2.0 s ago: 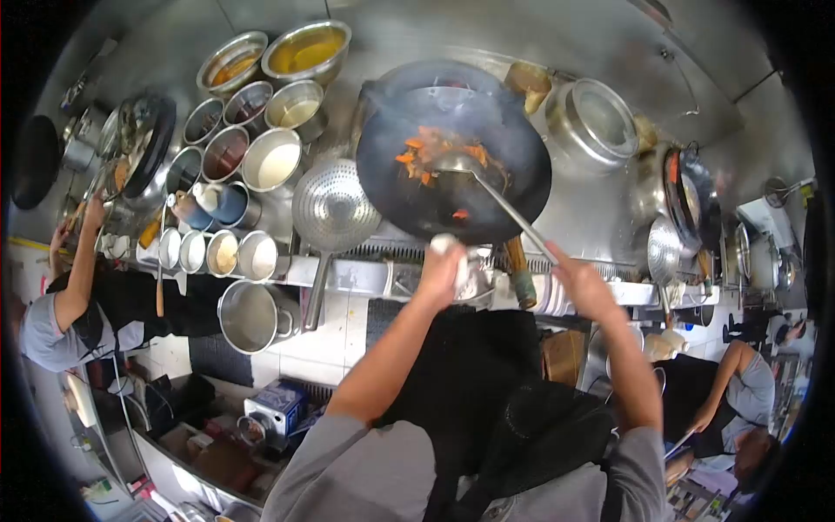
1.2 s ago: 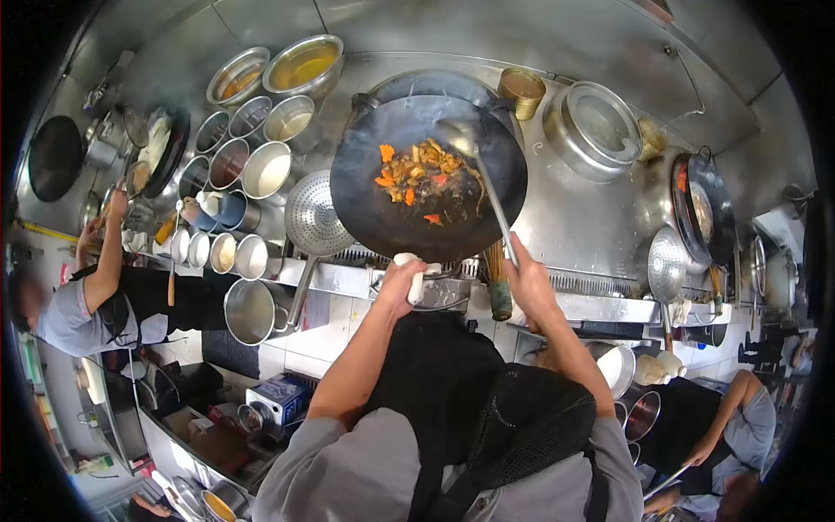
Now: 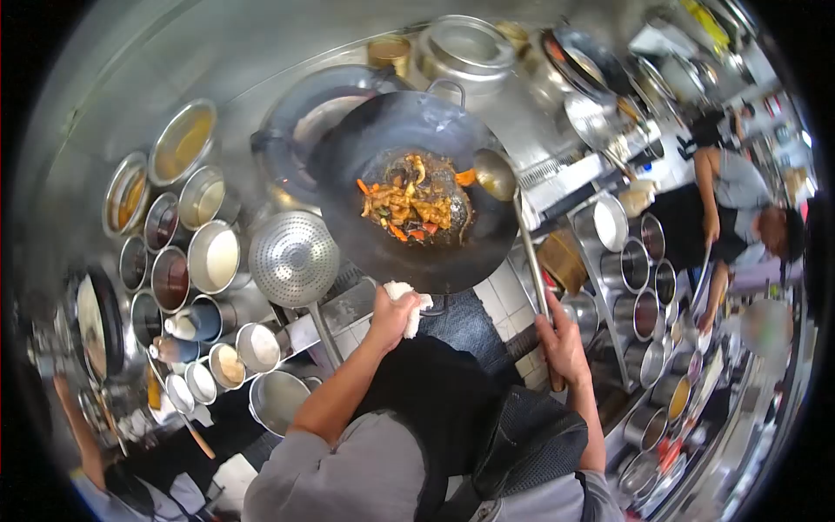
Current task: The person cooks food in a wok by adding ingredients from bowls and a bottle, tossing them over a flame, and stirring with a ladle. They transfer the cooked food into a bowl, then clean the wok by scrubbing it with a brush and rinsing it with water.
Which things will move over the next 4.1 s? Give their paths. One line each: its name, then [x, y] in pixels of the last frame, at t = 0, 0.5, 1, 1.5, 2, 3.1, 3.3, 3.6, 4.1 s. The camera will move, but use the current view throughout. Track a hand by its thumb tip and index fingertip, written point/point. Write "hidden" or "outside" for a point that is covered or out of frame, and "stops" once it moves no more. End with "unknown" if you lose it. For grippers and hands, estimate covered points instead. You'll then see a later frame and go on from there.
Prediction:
black wok: [416, 192] [527, 262] [566, 350] [575, 445] [584, 460] [585, 461] [585, 458] [588, 455] [603, 441]
long metal ladle with wooden handle: [527, 244] [560, 353] [568, 449] outside outside outside outside outside [550, 507]
white cloth: [408, 303] [462, 354] [471, 360] [516, 416] [537, 437] [547, 427] stops
left hand: [416, 294]/[405, 278] [476, 348]/[471, 335] [483, 364]/[487, 354] [522, 423]/[526, 419] [545, 439]/[546, 438] [552, 434]/[553, 431] [546, 430]/[550, 428] [546, 429]/[551, 424] [553, 429]/[558, 421]
right hand: [540, 316]/[549, 289] [583, 404]/[567, 386] [547, 489]/[546, 467] outside outside outside outside outside [506, 514]/[520, 518]

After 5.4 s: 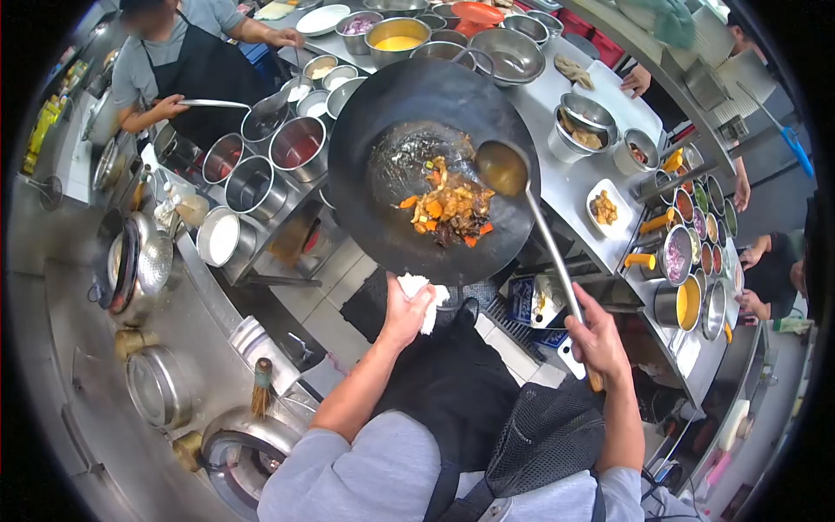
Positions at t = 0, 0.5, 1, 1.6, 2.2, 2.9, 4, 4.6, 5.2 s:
black wok: [433, 172] [433, 183] [435, 179] [474, 185] [491, 190] [470, 192] [442, 170] [411, 164] [422, 195]
long metal ladle with wooden handle: [548, 239] [493, 278] [488, 271] [549, 283] [630, 268] [637, 270] [505, 227] [535, 255] [473, 287]
white cloth: [423, 295] [422, 283] [424, 284] [436, 285] [443, 282] [428, 286] [420, 285] [417, 285] [418, 297]
left hand: [430, 285]/[412, 261] [428, 275]/[415, 260] [430, 274]/[414, 257] [445, 275]/[441, 268] [450, 267]/[447, 266] [434, 271]/[433, 270] [426, 273]/[416, 264] [422, 274]/[399, 250] [421, 286]/[404, 273]
right hand: [569, 321]/[573, 287] [544, 358]/[540, 321] [535, 336]/[525, 308] [589, 350]/[569, 327] [616, 312]/[625, 293] [616, 315]/[632, 299] [546, 310]/[548, 271] [559, 335]/[562, 300] [540, 331]/[517, 314]

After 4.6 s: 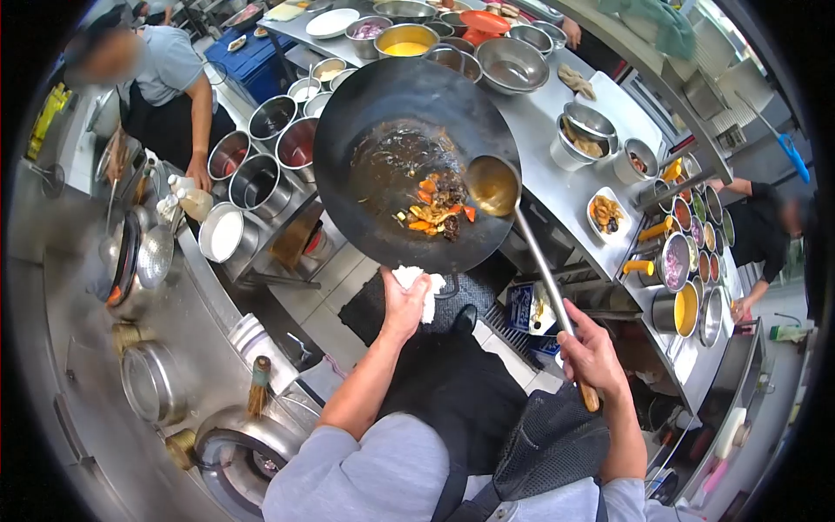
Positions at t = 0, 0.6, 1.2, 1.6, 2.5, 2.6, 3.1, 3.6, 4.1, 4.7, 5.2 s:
black wok: [417, 166] [427, 196] [472, 191] [488, 198] [486, 194] [486, 192] [468, 186] [453, 193] [454, 194] [438, 171] [416, 180]
long metal ladle with wooden handle: [538, 257] [477, 287] [609, 284] [630, 270] [642, 275] [624, 277] [520, 266] [501, 286] [495, 285] [504, 260] [512, 278]
white cloth: [420, 284] [420, 297] [437, 291] [444, 291] [441, 286] [444, 286] [445, 288] [430, 280] [418, 282] [416, 279] [407, 289]
left hand: [425, 274]/[404, 250] [424, 287]/[408, 273] [442, 277]/[439, 272] [450, 277]/[448, 274] [451, 278]/[445, 270] [454, 278]/[446, 268] [454, 279]/[437, 260] [436, 272]/[427, 260] [428, 272]/[420, 263] [421, 270]/[411, 250] [411, 281]/[399, 262]
right hand: [561, 335]/[564, 302] [542, 330]/[519, 314] [625, 354]/[617, 327] [616, 313]/[627, 297] [620, 336]/[635, 315] [609, 348]/[622, 323] [552, 332]/[546, 306] [557, 356]/[547, 326] [562, 363]/[555, 326] [559, 339]/[554, 302] [572, 348]/[557, 321]

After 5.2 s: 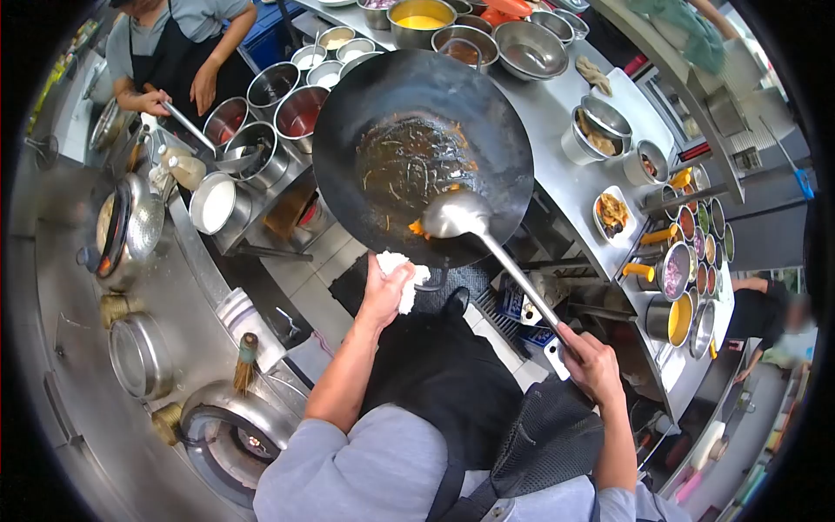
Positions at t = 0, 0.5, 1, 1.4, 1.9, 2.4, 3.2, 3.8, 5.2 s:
black wok: [423, 159] [407, 159] [418, 181] [428, 184] [439, 173] [473, 177] [497, 187] [498, 186] [460, 181]
long metal ladle with wooden handle: [514, 271] [513, 255] [483, 280] [489, 284] [501, 287] [589, 279] [637, 277] [650, 280] [510, 277]
white cloth: [404, 274] [399, 285] [396, 281] [399, 279] [413, 271] [421, 271] [434, 277] [439, 276] [409, 269]
left hand: [409, 265]/[397, 244] [401, 273]/[378, 245] [400, 274]/[384, 251] [403, 270]/[388, 243] [418, 259]/[409, 242] [430, 261]/[426, 253] [443, 263]/[439, 259] [448, 264]/[445, 260] [419, 253]/[415, 251]
right hand: [568, 350]/[557, 321] [558, 328]/[554, 294] [551, 341]/[535, 316] [566, 349]/[548, 323] [561, 346]/[540, 327] [608, 357]/[598, 330] [620, 320]/[632, 304] [626, 326]/[639, 311] [571, 350]/[557, 328]

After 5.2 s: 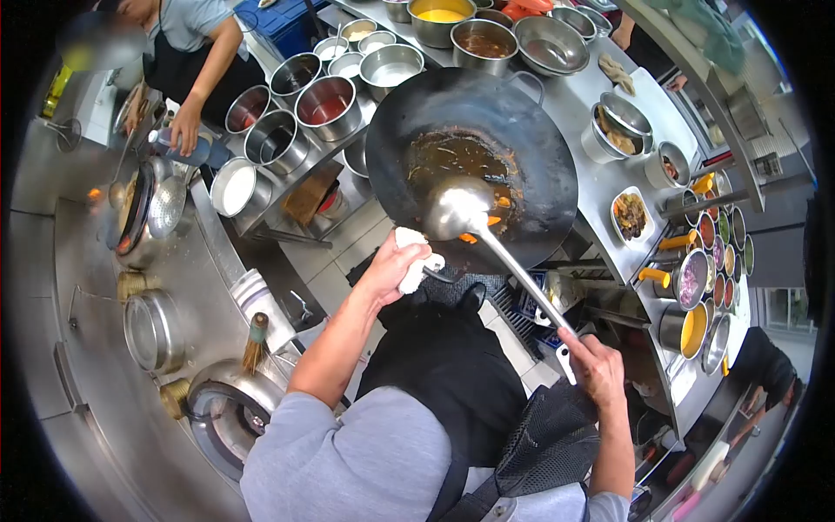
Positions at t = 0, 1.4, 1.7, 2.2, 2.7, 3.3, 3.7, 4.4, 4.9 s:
black wok: [471, 171] [444, 163] [433, 156] [427, 175] [433, 177] [431, 170] [429, 179] [436, 189] [458, 186]
long metal ladle with wooden handle: [518, 271] [535, 270] [545, 252] [502, 283] [501, 288] [544, 249] [503, 270] [510, 293] [642, 282]
white cloth: [416, 256] [408, 267] [407, 273] [404, 274] [408, 271] [403, 277] stops
left hand: [426, 241]/[423, 238] [413, 257]/[387, 233] [409, 263]/[386, 241] [409, 263]/[393, 246] [413, 256]/[391, 241] [411, 267]/[395, 245] [409, 268]/[393, 249] [405, 266]/[397, 255] [411, 264]/[407, 259]
right hand: [576, 351]/[563, 327] [578, 366]/[579, 331] [575, 334]/[578, 299] [557, 358]/[550, 322] [583, 365]/[565, 335] [572, 314]/[571, 283] [565, 340]/[555, 306] [588, 356]/[566, 334] [630, 339]/[640, 313]

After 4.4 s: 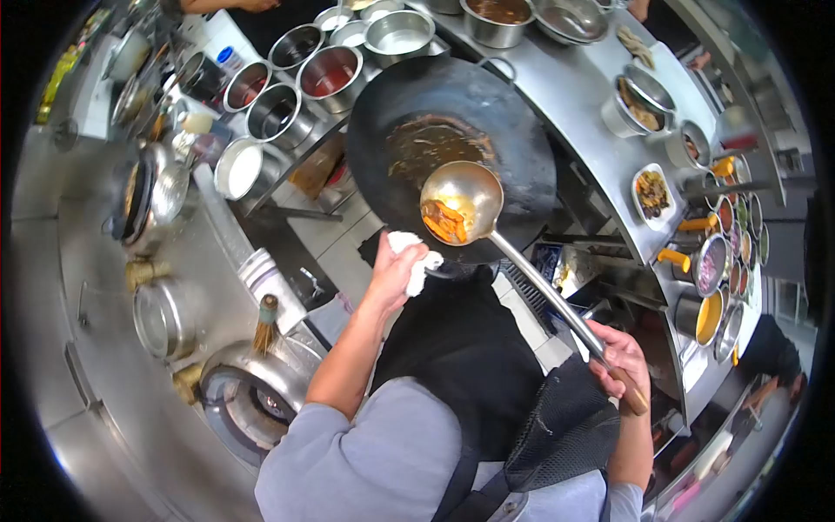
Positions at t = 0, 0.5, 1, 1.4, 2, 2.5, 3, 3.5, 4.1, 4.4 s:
black wok: [451, 161] [476, 158] [510, 165] [516, 167] [534, 177] [558, 184] [575, 190] [575, 192] [531, 177] [418, 183]
long metal ladle with wooden handle: [531, 274] [666, 268] [673, 260] [672, 270] [675, 267] [670, 263] [660, 262] [671, 257] [597, 252] [500, 224]
white cloth: [415, 258] [421, 258] [436, 258] [441, 256] [450, 267] [459, 271] [470, 276] [470, 274] [432, 266] [377, 313]
left hand: [420, 244]/[411, 232] [426, 242]/[421, 236] [446, 246]/[440, 237] [450, 239]/[446, 235] [461, 253]/[457, 244] [474, 266]/[475, 233] [485, 272]/[491, 237] [484, 271]/[492, 237] [442, 251]/[442, 248] [377, 293]/[378, 293]
right hand: [610, 345]/[588, 319] [652, 328]/[662, 301] [653, 309]/[665, 292] [649, 316]/[663, 299] [647, 310]/[664, 294] [635, 302]/[654, 290] [631, 297]/[649, 286] [638, 291]/[658, 280] [564, 328]/[578, 326] [546, 291]/[554, 277]

